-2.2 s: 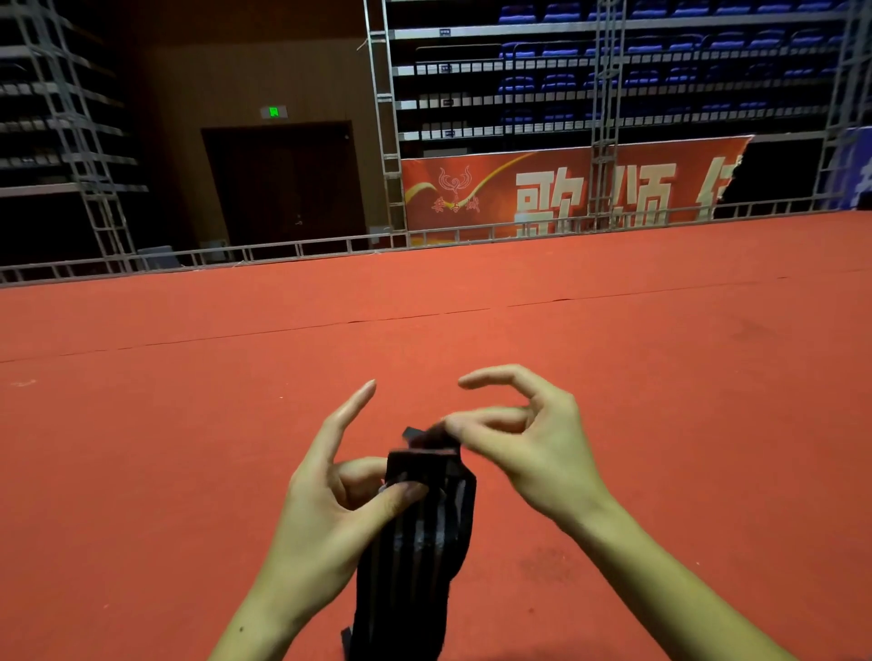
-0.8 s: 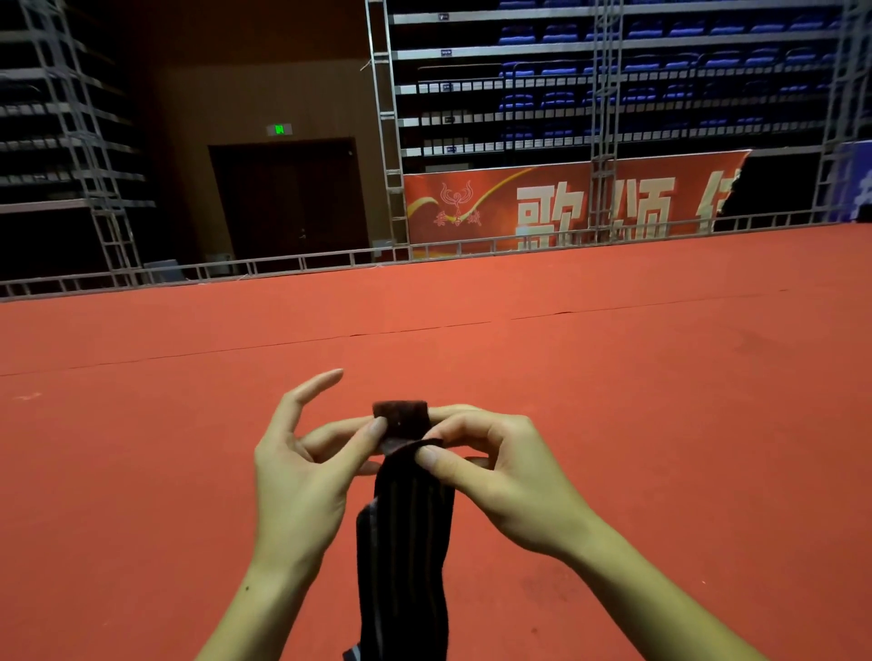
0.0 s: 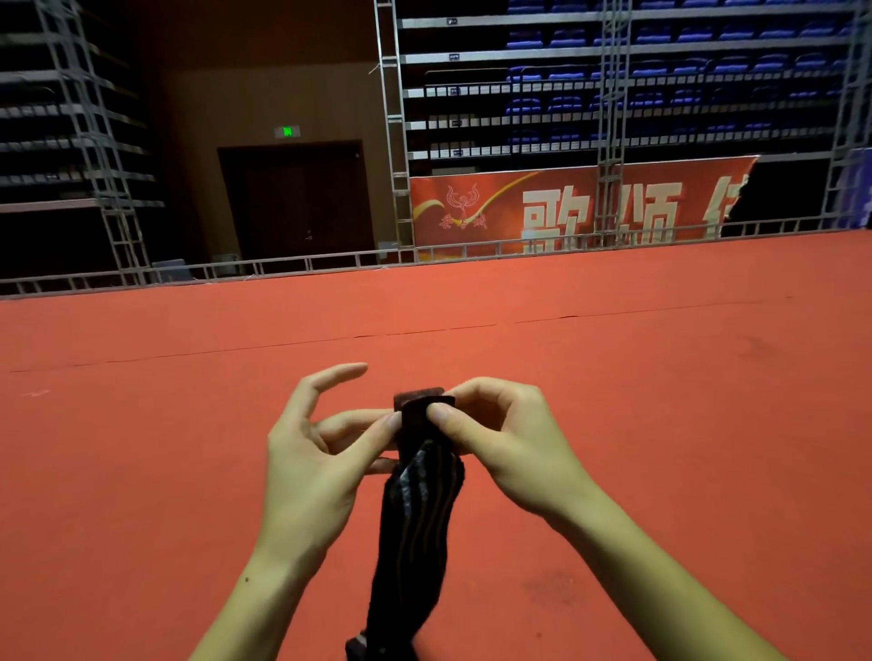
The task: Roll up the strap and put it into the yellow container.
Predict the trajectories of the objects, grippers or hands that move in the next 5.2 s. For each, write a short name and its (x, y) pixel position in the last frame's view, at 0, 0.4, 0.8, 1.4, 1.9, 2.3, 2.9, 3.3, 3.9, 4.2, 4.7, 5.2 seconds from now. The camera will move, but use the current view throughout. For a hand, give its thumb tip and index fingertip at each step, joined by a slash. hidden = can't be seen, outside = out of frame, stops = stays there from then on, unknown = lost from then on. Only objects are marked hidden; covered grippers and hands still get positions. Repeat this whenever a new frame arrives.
black strap with grey stripes: (416, 518) (428, 522) (422, 530) (416, 524) (429, 536) (425, 525) (427, 500) (450, 499) (455, 486) (448, 493) (430, 469) (440, 469)
left hand: (398, 418)/(367, 367) (429, 454)/(381, 374) (427, 446)/(397, 398) (420, 454)/(389, 389) (417, 442)/(423, 420) (415, 457)/(412, 429) (405, 399)/(417, 399) (429, 414)/(429, 381) (419, 400)/(430, 392) (425, 400)/(433, 391) (420, 421)/(415, 368) (422, 410)/(414, 350)
right hand: (436, 410)/(435, 415) (444, 414)/(458, 369) (463, 434)/(446, 425) (445, 447)/(436, 403) (453, 448)/(437, 426) (459, 456)/(442, 424) (448, 435)/(445, 397) (485, 426)/(462, 411) (468, 419)/(462, 378) (472, 423)/(464, 394) (453, 413)/(464, 341) (467, 415)/(469, 360)

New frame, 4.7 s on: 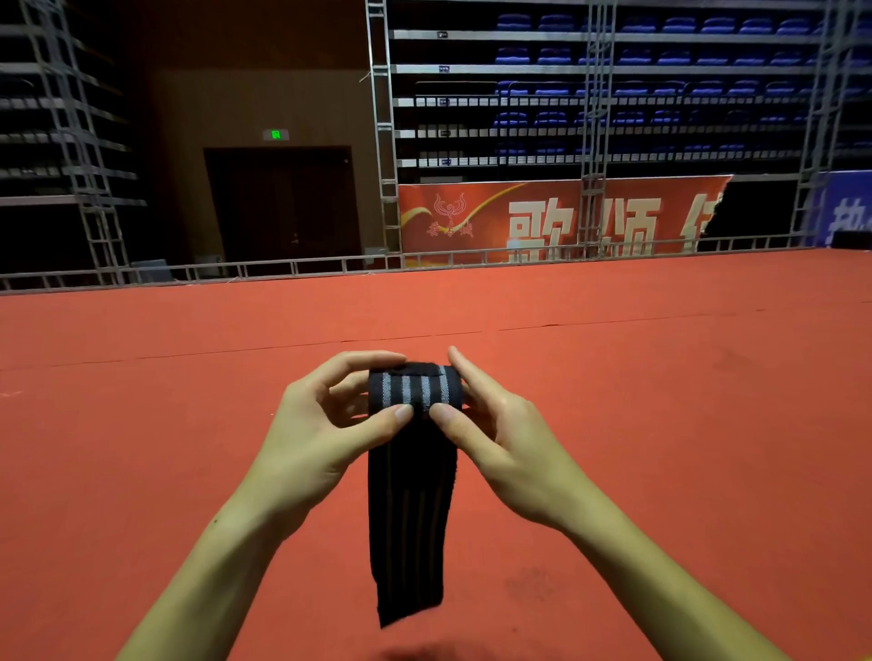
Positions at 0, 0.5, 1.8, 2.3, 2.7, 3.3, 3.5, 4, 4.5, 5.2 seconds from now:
black strap with grey stripes: (413, 463) (422, 463) (428, 463) (422, 441) (426, 442) (419, 444) (422, 442) (422, 438) stops
left hand: (404, 418)/(401, 368) (407, 408)/(400, 351) (416, 417)/(406, 359) (400, 418)/(398, 361) (411, 424)/(412, 354) (411, 410)/(406, 354) (419, 430)/(411, 359) (421, 404)/(412, 373) (402, 396)/(409, 378) (402, 448)/(410, 387)
right hand: (436, 411)/(447, 343) (448, 413)/(451, 361) (441, 432)/(457, 342) (443, 410)/(435, 348) (452, 417)/(445, 365) (463, 428)/(458, 357) (447, 413)/(456, 347) (446, 433)/(449, 364) (450, 447)/(441, 386) (440, 438)/(443, 384)

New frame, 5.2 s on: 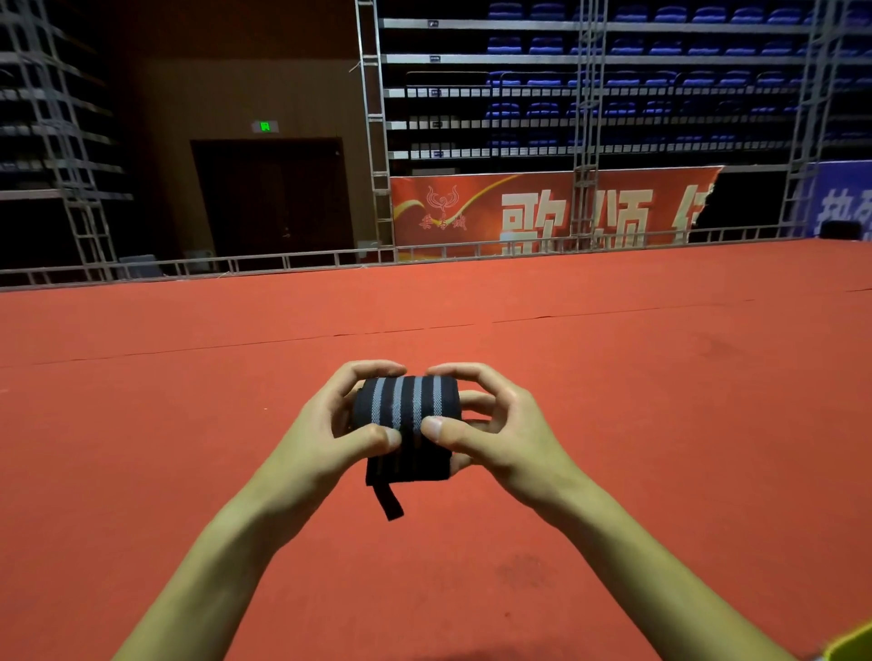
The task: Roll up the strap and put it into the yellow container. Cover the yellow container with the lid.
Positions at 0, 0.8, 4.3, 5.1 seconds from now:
black strap with grey stripes: (407, 425) (417, 404) outside hidden
left hand: (392, 437)/(400, 377) (406, 418)/(393, 363) outside outside
right hand: (430, 426)/(433, 374) (431, 448)/(441, 356) outside outside

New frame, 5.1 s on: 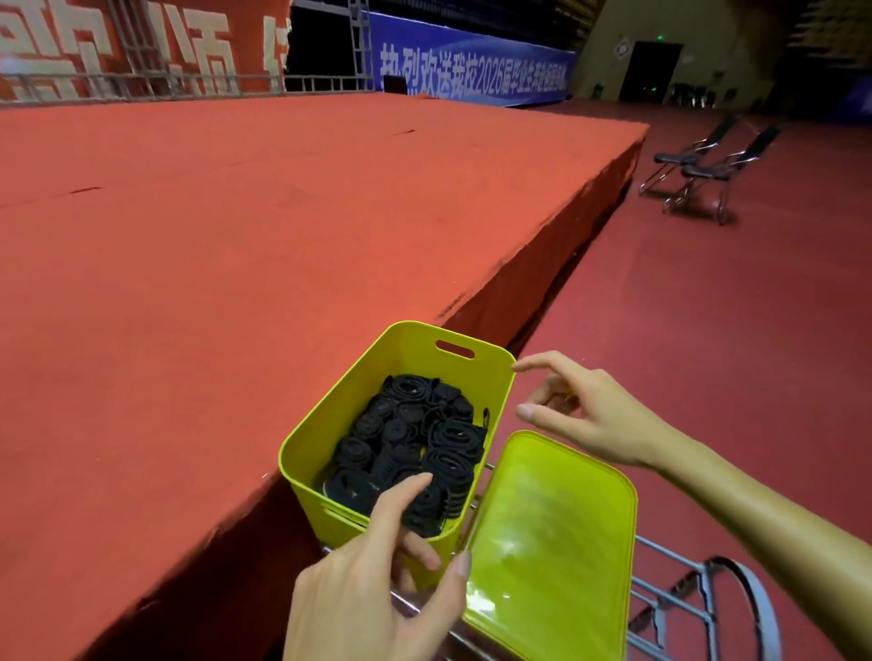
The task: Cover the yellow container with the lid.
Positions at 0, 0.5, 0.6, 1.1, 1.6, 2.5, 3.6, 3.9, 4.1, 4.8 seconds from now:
yellow plastic lid: (555, 548) (552, 560) (550, 559) (567, 552) (594, 424) (373, 337) (402, 420) (402, 422) (400, 423) (407, 421)
left hand: (468, 592)/(445, 495) (528, 645)/(464, 571) (529, 626)/(462, 557) (549, 608)/(472, 545) (579, 524)/(459, 420) (330, 477)/(290, 371) (391, 556)/(378, 479) (405, 559)/(390, 504) (399, 544)/(383, 514) (454, 560)/(417, 482)
right hand: (520, 410)/(514, 375) (544, 455)/(555, 421) (538, 459)/(551, 424) (563, 435)/(574, 408) (641, 286)/(648, 256) (476, 224)/(474, 253) (486, 361)/(484, 342) (491, 361)/(487, 344) (491, 357)/(485, 343) (503, 355)/(492, 344)

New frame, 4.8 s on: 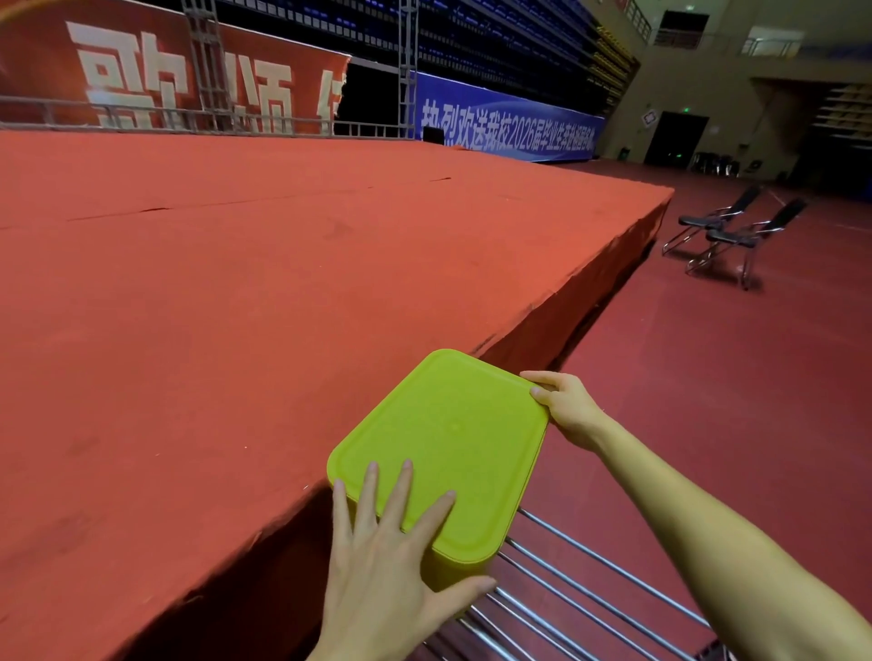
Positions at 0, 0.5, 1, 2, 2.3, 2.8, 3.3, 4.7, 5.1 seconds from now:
left hand: (494, 582)/(456, 507) (485, 574)/(453, 513) (493, 551)/(431, 483) (506, 559)/(492, 508) (509, 548)/(493, 505) (506, 554)/(496, 510) (510, 531)/(484, 497) (479, 528)/(415, 438) (477, 534)/(406, 465)
right hand: (536, 396)/(525, 384) (536, 390)/(518, 380) (521, 394)/(514, 375) (536, 407)/(529, 394) (533, 401)/(549, 419) (533, 407)/(547, 414) (531, 409)/(539, 394) (443, 388)/(443, 363) (440, 388)/(448, 364)

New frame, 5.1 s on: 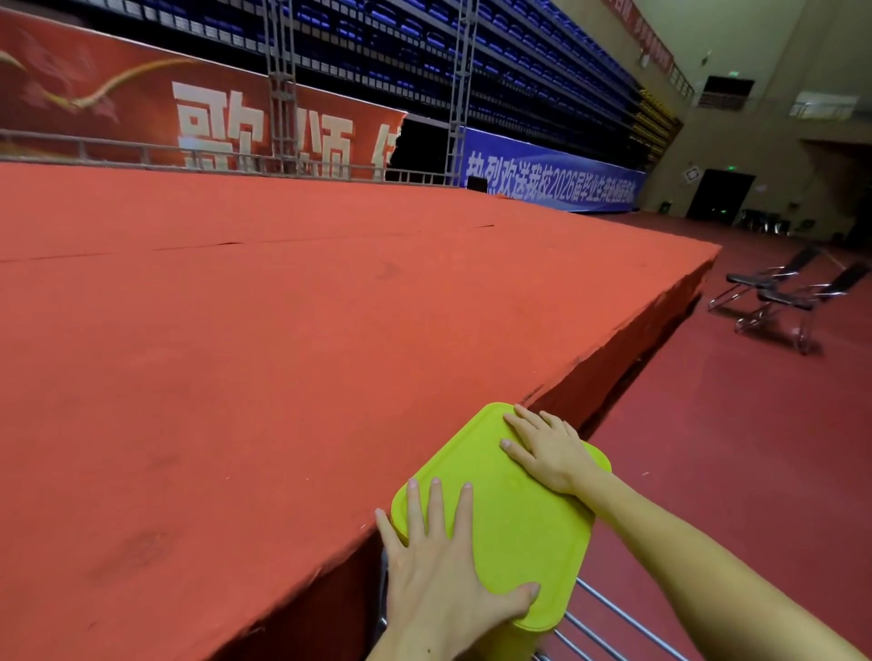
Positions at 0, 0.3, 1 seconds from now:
left hand: (546, 598)/(467, 515) (538, 586)/(460, 512) (495, 566)/(444, 494)
right hand: (503, 438)/(506, 414) (520, 467)/(524, 440) (517, 471)/(524, 452)

